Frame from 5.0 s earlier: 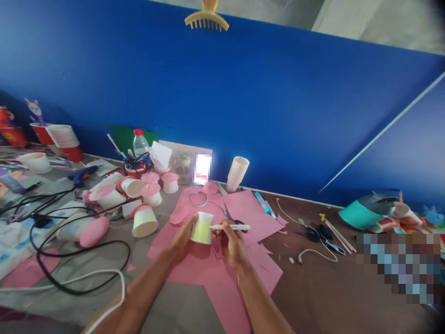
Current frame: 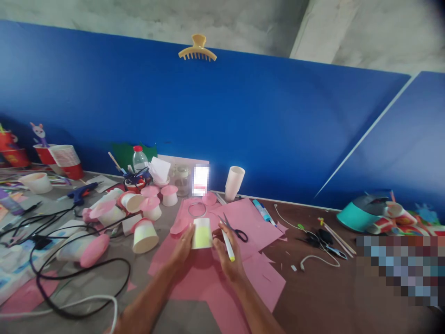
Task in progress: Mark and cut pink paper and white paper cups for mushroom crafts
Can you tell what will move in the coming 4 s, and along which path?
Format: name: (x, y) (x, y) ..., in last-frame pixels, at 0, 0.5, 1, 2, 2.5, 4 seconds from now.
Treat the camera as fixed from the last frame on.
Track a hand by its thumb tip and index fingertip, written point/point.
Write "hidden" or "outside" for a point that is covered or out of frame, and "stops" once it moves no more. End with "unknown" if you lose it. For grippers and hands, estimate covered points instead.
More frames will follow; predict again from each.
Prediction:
white paper cup with yellow patch: hidden (202, 232) (212, 235) (217, 230) (217, 228) hidden
white and yellow marker: (228, 245) (219, 249) (226, 245) (232, 237) (232, 239) (236, 238)
right hand: (215, 237)/(217, 225) (210, 247)/(212, 228) (219, 240)/(221, 225) (228, 235)/(229, 221) (227, 233)/(224, 228) (231, 232)/(229, 222)

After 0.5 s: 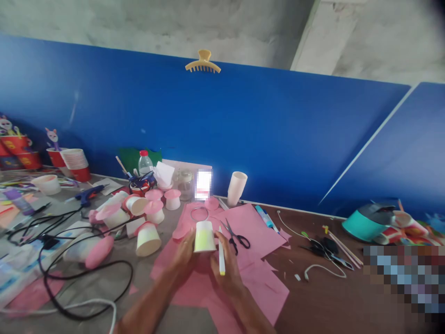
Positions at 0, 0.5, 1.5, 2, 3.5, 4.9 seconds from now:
white paper cup with yellow patch: (204, 237) (215, 239) (219, 235) (219, 233) hidden (212, 237)
white and yellow marker: (221, 254) (228, 251) (234, 242) (234, 245) (238, 244) (234, 244)
right hand: (212, 252)/(214, 232) (221, 245)/(223, 230) (231, 241)/(231, 226) (230, 238)/(227, 233) (234, 237)/(231, 227) (223, 239)/(219, 250)

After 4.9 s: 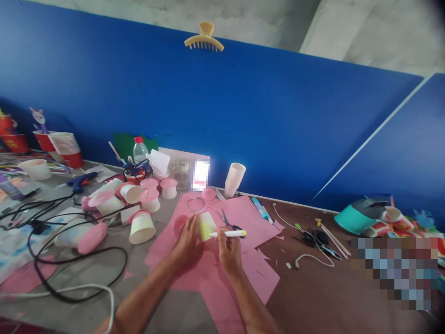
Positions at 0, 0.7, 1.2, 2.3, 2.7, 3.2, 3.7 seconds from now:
cream paper cup with pink top: (142, 227) (142, 227) (142, 227) (142, 227) (142, 227) (148, 223) (154, 219)
left hand: (198, 239)/(198, 215) (197, 240)/(199, 215) (197, 240)/(199, 215) (202, 238)/(198, 215) (206, 239)/(195, 214) (165, 222)/(159, 208) (157, 220)/(154, 214)
right hand: (219, 228)/(213, 238) (223, 226)/(215, 234) (218, 231)/(213, 230) (218, 230)/(223, 216) stops

